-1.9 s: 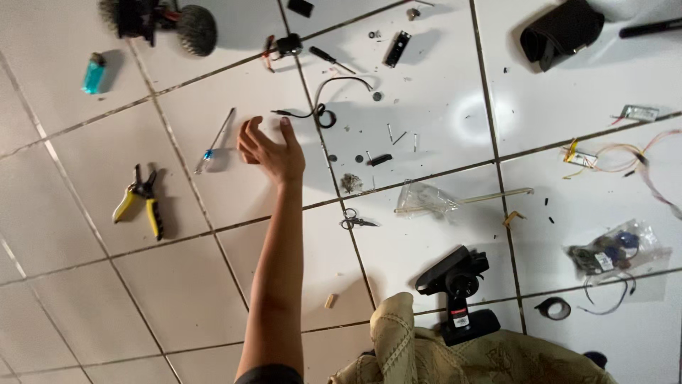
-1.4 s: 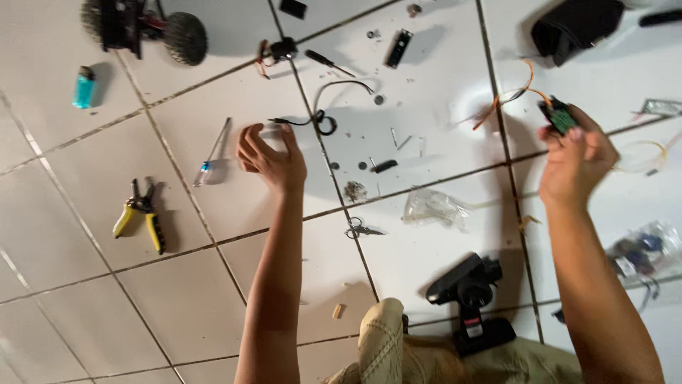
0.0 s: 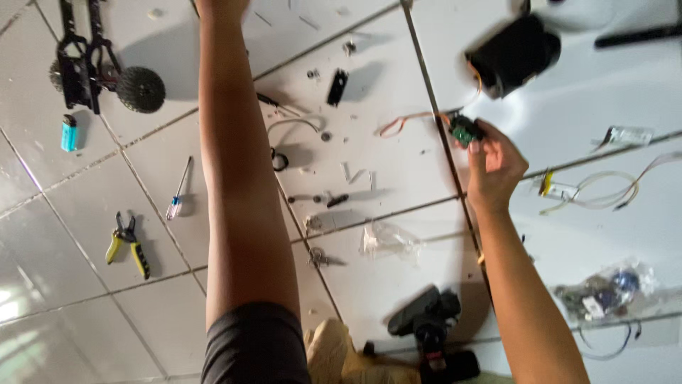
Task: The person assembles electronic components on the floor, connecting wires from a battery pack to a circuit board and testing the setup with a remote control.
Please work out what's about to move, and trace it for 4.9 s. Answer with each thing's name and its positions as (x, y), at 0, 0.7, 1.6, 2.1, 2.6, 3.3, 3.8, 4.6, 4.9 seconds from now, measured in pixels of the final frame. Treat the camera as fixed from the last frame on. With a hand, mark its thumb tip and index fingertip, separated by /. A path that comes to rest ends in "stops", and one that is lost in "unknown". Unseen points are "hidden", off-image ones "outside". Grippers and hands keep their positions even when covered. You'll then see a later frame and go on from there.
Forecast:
black servo with green circuit board and orange lead: (464, 129) (466, 130) hidden hidden hidden hidden outside outside outside
right hand: (472, 140)/(478, 122) (475, 140)/(478, 120) outside outside outside unknown

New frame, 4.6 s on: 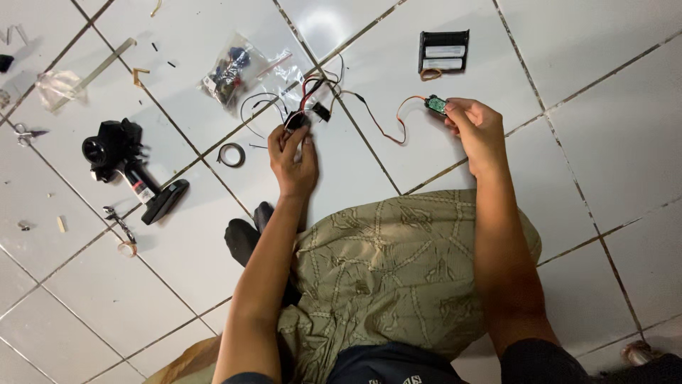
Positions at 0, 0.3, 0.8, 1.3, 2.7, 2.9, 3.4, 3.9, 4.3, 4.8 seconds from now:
black servo with green circuit board and orange lead: (436, 105) (432, 105) (427, 112) (426, 119) (421, 124) stops
small whitish circuit board: (3, 98) (3, 98) (3, 98) (3, 98) (3, 98) (3, 98) (3, 98) outside outside (159, 268)
left hand: (306, 139)/(305, 128) (309, 141)/(306, 129) (312, 144)/(309, 130) (313, 143)/(310, 130) (13, 116)/(0, 106) (1, 108)/outside outside outside outside (151, 280)/(143, 280)
right hand: (450, 106)/(446, 104) (442, 107)/(442, 104) (433, 117)/(441, 108) (426, 132)/(443, 97) (434, 144)/(456, 119) (426, 144)/(446, 118) (419, 168)/(431, 137) (414, 154)/(426, 136) (376, 176)/(388, 162) (195, 309)/(172, 266)

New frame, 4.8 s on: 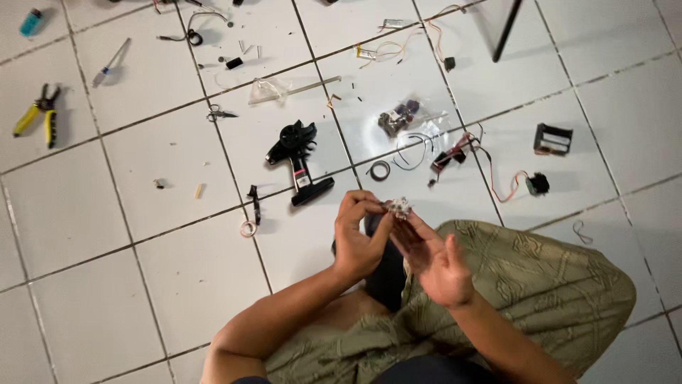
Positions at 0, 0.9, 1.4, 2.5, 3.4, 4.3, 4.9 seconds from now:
speed controller and receiver with red and black wires: (441, 161) (441, 161) (441, 161) (441, 161) hidden (445, 159) (454, 137)
black battery holder with white cells: (553, 140) (553, 140) (553, 140) (553, 140) (531, 129) (515, 129) (516, 127)
small whitish circuit board: (399, 207) (461, 260) (493, 287) (152, 146) stops
left hand: (389, 215)/(383, 214) (428, 348)/(413, 317) outside (198, 193)/(167, 187) (492, 139)/(480, 133) (471, 123)/(474, 123) (483, 115)/(483, 110)
right hand: (452, 233)/(403, 211) (462, 266)/(462, 260) (499, 298)/(500, 298) (575, 275)/(617, 281) (519, 142)/(547, 109) (502, 145)/(520, 107) (506, 144)/(517, 104)

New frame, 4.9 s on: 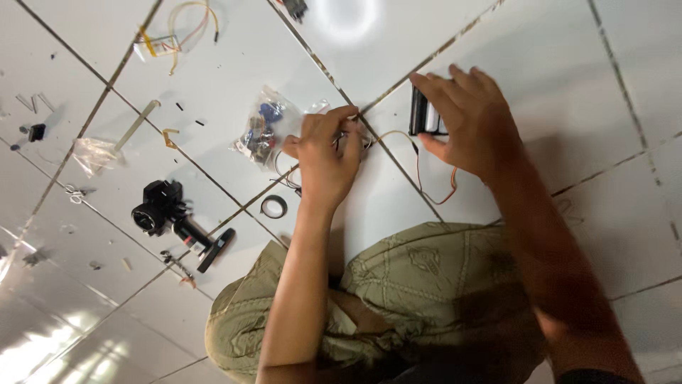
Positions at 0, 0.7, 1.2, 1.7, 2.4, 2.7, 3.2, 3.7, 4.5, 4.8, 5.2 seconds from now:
speed controller and receiver with red and black wires: (341, 149) hidden hidden hidden hidden hidden hidden (316, 173) stops
black battery holder with white cells: (430, 111) (415, 126) (397, 133) (396, 127) (400, 133) (404, 130) (406, 132) stops
left hand: (357, 127)/(357, 114) (386, 123)/(391, 106) (378, 119)/(381, 113) (377, 118)/(379, 115) (379, 119)/(380, 111) (379, 117)/(381, 110) (382, 123)/(382, 118) (384, 121)/(384, 117) (385, 129)/(384, 106) (395, 162)/(398, 111) (392, 159)/(399, 109)
right hand: (421, 139)/(419, 76) (409, 147)/(405, 88) (397, 160)/(399, 124) (394, 155)/(398, 137) (390, 165)/(401, 120) (403, 160)/(391, 142) (398, 179)/(398, 159) (392, 169)/(407, 103) (394, 162)/(403, 107) (394, 162)/(404, 106) (402, 172)/(405, 106)

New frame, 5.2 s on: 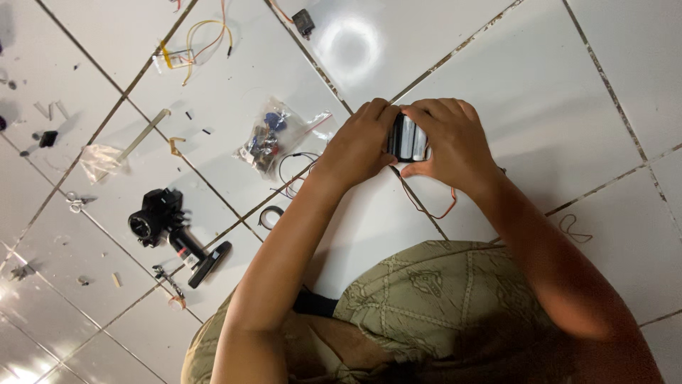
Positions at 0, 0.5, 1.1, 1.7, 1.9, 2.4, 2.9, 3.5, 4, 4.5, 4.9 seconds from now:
left hand: (393, 164)/(400, 113) (391, 161)/(399, 113) (387, 165)/(394, 115) (330, 229)/(311, 171) (325, 248)/(296, 207) (362, 155)/(364, 143) (366, 157)/(364, 154) (378, 165)/(383, 152) (389, 169)/(386, 163) (397, 170)/(391, 165) (398, 176)/(393, 171)
right hand: (403, 178)/(406, 111) (412, 167)/(407, 111) (404, 175)/(402, 118) (401, 172)/(398, 129) (401, 175)/(396, 129) (420, 166)/(418, 143) (422, 169)/(421, 161) (418, 161)/(408, 125) (413, 165)/(407, 104) (412, 167)/(417, 132) (414, 162)/(419, 135)

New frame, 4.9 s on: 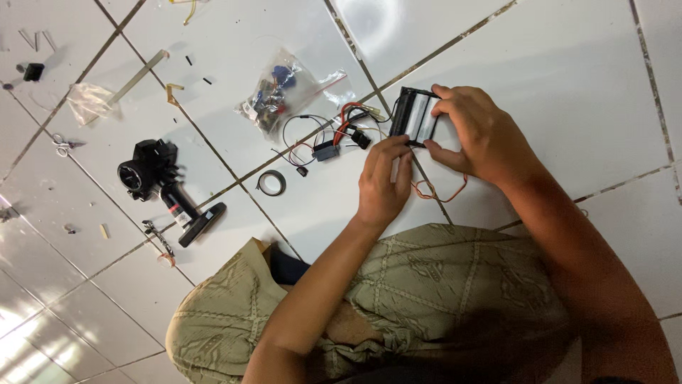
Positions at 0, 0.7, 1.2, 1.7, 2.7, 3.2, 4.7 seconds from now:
left hand: (409, 155)/(405, 149) (413, 154)/(411, 147) (412, 155)/(412, 146) (415, 157)/(416, 144) (370, 280)/(370, 262) (370, 234)/(367, 213) (352, 171)/(358, 167)
right hand: (429, 142)/(440, 112) (423, 154)/(443, 98) (422, 152)/(444, 97) (429, 149)/(444, 99) (443, 169)/(459, 142) (392, 163)/(401, 160) (356, 148)/(365, 128)

